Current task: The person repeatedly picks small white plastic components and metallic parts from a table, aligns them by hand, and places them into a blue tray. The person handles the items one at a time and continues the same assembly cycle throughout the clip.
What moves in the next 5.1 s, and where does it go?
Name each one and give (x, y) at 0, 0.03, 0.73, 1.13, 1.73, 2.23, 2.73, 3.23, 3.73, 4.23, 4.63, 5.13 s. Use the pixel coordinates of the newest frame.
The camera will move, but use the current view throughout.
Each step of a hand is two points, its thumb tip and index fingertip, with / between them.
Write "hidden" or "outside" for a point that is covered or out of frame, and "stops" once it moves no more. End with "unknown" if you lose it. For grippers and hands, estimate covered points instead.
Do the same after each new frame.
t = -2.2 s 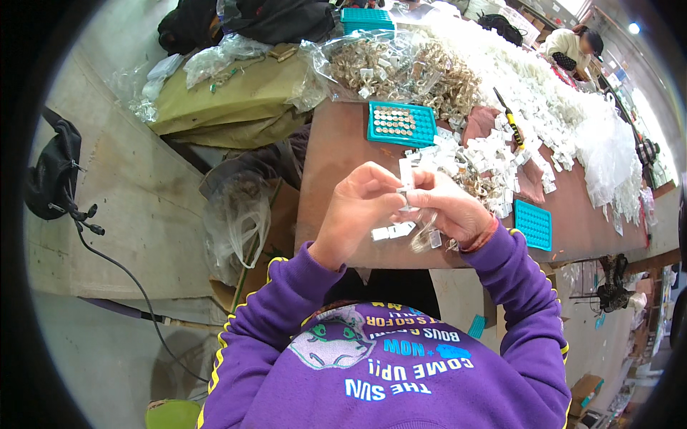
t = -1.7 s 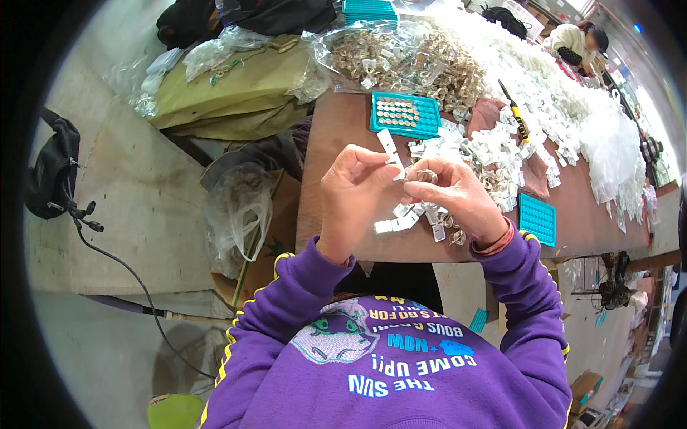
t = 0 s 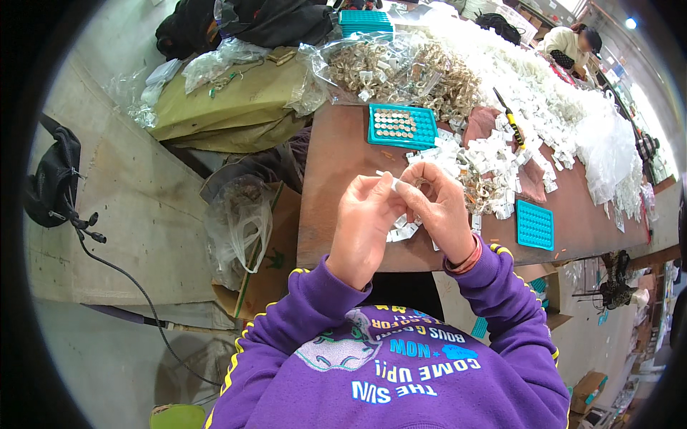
white hinged plastic case: (391, 181) (391, 181) (373, 165) (377, 165) (376, 164) (391, 158) (380, 133) (384, 139) (388, 137) (395, 138) (394, 132) (398, 136)
left hand: (382, 172)/(383, 179) (382, 172)/(384, 179) (381, 180)/(366, 175) (383, 177)/(370, 173) (373, 175)/(367, 170) (378, 160)/(386, 159) (369, 135)/(375, 137) (376, 141)/(381, 143) (381, 142)/(384, 142) (388, 147)/(388, 144) stops
right hand: (400, 188)/(405, 189) (399, 187)/(404, 189) (399, 196)/(400, 196) (398, 196)/(399, 192) (397, 194)/(400, 193) (398, 187)/(399, 188) (430, 126)/(427, 118) (412, 115)/(411, 111) (408, 112)/(405, 110) (404, 143)/(403, 136) stops

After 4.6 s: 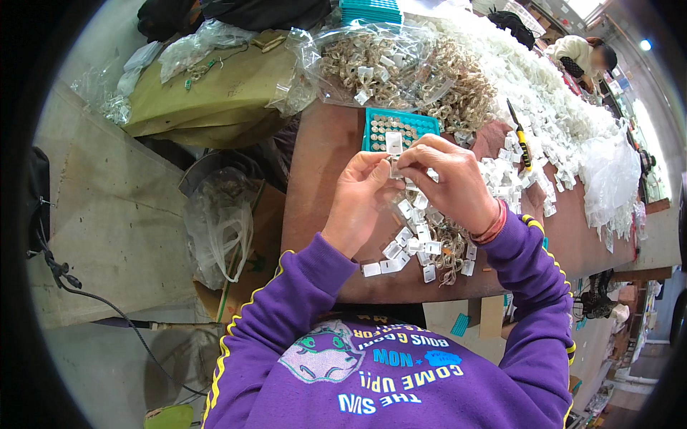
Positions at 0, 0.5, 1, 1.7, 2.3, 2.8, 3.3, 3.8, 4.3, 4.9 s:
white hinged plastic case: (394, 152) (399, 157) (398, 159) (387, 155) (393, 155) (386, 155) (426, 177) (398, 202) (399, 209) (350, 184)
coiled wire with metal contact: hidden hidden hidden hidden hidden hidden hidden (385, 240) (365, 229) (345, 220)
left hand: (382, 162)/(386, 158) (386, 164)/(388, 160) (383, 162)/(386, 159) (375, 159)/(381, 158) (381, 162)/(383, 158) (377, 160)/(380, 158) (402, 175)/(417, 169) (378, 186)/(404, 181) (391, 212)/(403, 201) (333, 181)/(339, 170)
right hand: (408, 170)/(409, 164) (407, 172)/(405, 167) (408, 172)/(400, 158) (416, 130)/(415, 127) (404, 164)/(405, 159) (404, 176)/(396, 161) (423, 167)/(417, 161) (403, 216)/(396, 194) (407, 222)/(395, 202) (401, 197)/(397, 189)

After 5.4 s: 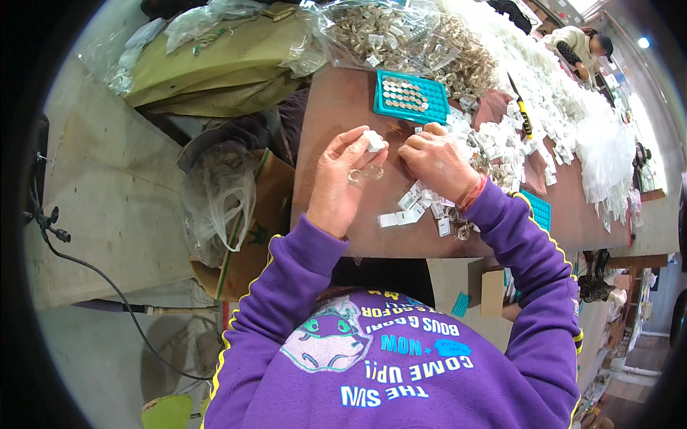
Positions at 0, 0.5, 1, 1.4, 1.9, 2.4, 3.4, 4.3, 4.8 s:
white hinged plastic case: (374, 140) (378, 145) (372, 142) (377, 144) (385, 150) (392, 155) (390, 160) hidden hidden
coiled wire with metal contact: (366, 174) (367, 178) (363, 176) (366, 177) (371, 181) (376, 184) (374, 186) hidden hidden
left hand: (360, 140)/(366, 128) (363, 142)/(369, 133) (356, 138)/(365, 131) (357, 139)/(370, 134) (369, 144)/(381, 138) (378, 148)/(392, 143) (378, 153)/(391, 149) (416, 123)/(418, 110) (408, 133)/(401, 132)
right hand: (412, 162)/(412, 163) (412, 156)/(408, 154) (411, 158)/(411, 159) (409, 149)/(406, 144) (406, 150)/(408, 144) (406, 149)/(407, 147) (404, 159)/(405, 155) (508, 158)/(503, 155) (476, 155)/(477, 152)

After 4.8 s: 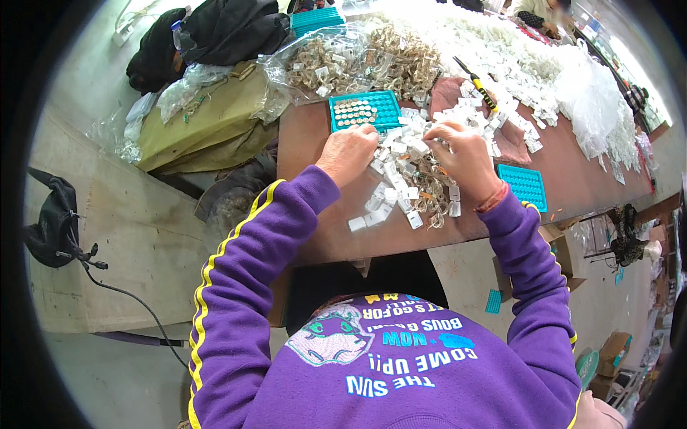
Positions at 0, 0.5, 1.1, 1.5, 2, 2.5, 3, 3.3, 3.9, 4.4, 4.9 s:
white hinged plastic case: hidden hidden (354, 120) (337, 115) (326, 138) (319, 148) (321, 152) (325, 155) (334, 160) (340, 164) (348, 168)
coiled wire with metal contact: hidden hidden (403, 123) (389, 125) (363, 137) (359, 149) (359, 144) (358, 147) (361, 172) (368, 185) (369, 202)
left hand: (371, 144)/(366, 145) (379, 142)/(380, 137) (364, 126)/(365, 122) (344, 119)/(349, 118) (347, 131)/(357, 129) (344, 143)/(353, 140) (351, 143)/(346, 143) (338, 150)/(340, 145) (337, 171)/(335, 153) (345, 181)/(336, 172) (350, 187)/(341, 178)
right hand: (431, 144)/(432, 141) (415, 156)/(414, 150) (410, 119)/(409, 120) (391, 116)/(389, 115) (370, 119)/(361, 119) (369, 155)/(369, 144) (366, 157)/(370, 140) (362, 153)/(363, 145) (356, 162)/(351, 165) (356, 180)/(356, 182) (353, 179)/(361, 181)

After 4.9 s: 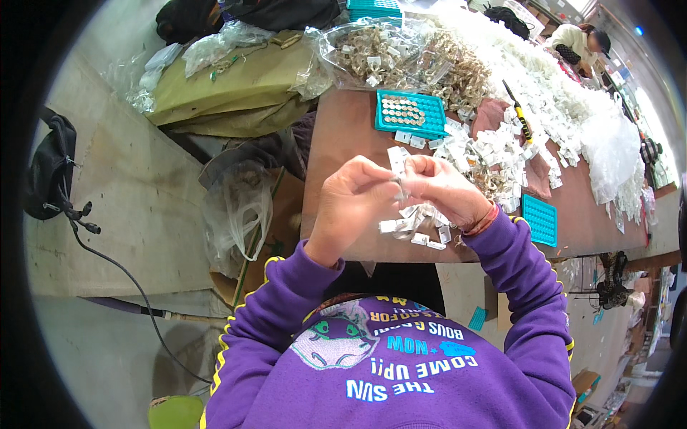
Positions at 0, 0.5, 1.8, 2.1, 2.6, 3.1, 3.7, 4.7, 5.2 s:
white hinged plastic case: (399, 169) (382, 159) (386, 124) (391, 121) (397, 121) stops
coiled wire with metal contact: (413, 209) (419, 187) (396, 157) (394, 155) (396, 158) (399, 160) stops
left hand: (397, 190)/(389, 179) (383, 175)/(373, 167) (378, 126)/(381, 126) (381, 125)/(384, 125) (389, 129)/(391, 127) stops
right hand: (404, 183)/(408, 186) (401, 188)/(403, 182) (416, 111)/(421, 109) (419, 106)/(416, 101) (410, 130)/(411, 125) (413, 130)/(410, 122) (409, 141)/(401, 125) (412, 130)/(413, 124) (412, 139)/(406, 126)

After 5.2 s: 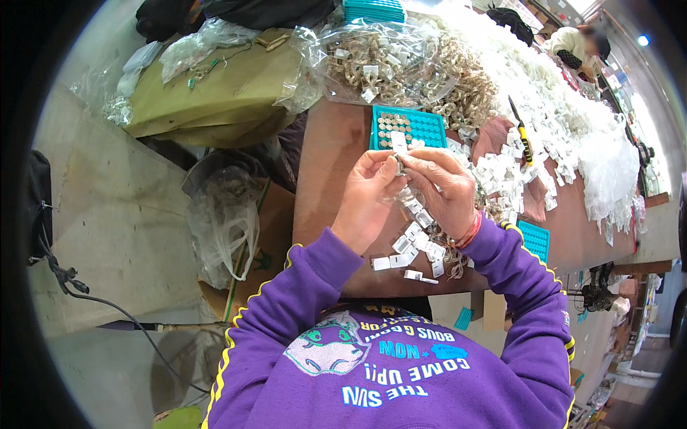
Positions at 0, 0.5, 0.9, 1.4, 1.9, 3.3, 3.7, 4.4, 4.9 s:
white hinged plastic case: (399, 151) (414, 167) (403, 174) (416, 176) (380, 150) (397, 164) (413, 180) (418, 185) (416, 184)
coiled wire with metal contact: (395, 196) (402, 205) (395, 199) (384, 187) (374, 176) (385, 187) (399, 199) (403, 206) (402, 206)
left hand: (387, 160)/(389, 155) (399, 164)/(414, 157) (390, 163)/(405, 157) (405, 175)/(417, 168) (372, 151)/(372, 139) (388, 162)/(393, 154) (405, 172)/(415, 165) (409, 177)/(419, 170) (408, 176)/(419, 172)
right hand: (411, 171)/(405, 158) (414, 167)/(415, 149) (408, 185)/(403, 164) (415, 188)/(417, 173) (425, 177)/(424, 172) (422, 174)/(422, 168) (428, 178)/(423, 163) (434, 183)/(436, 178) (426, 189)/(432, 182)

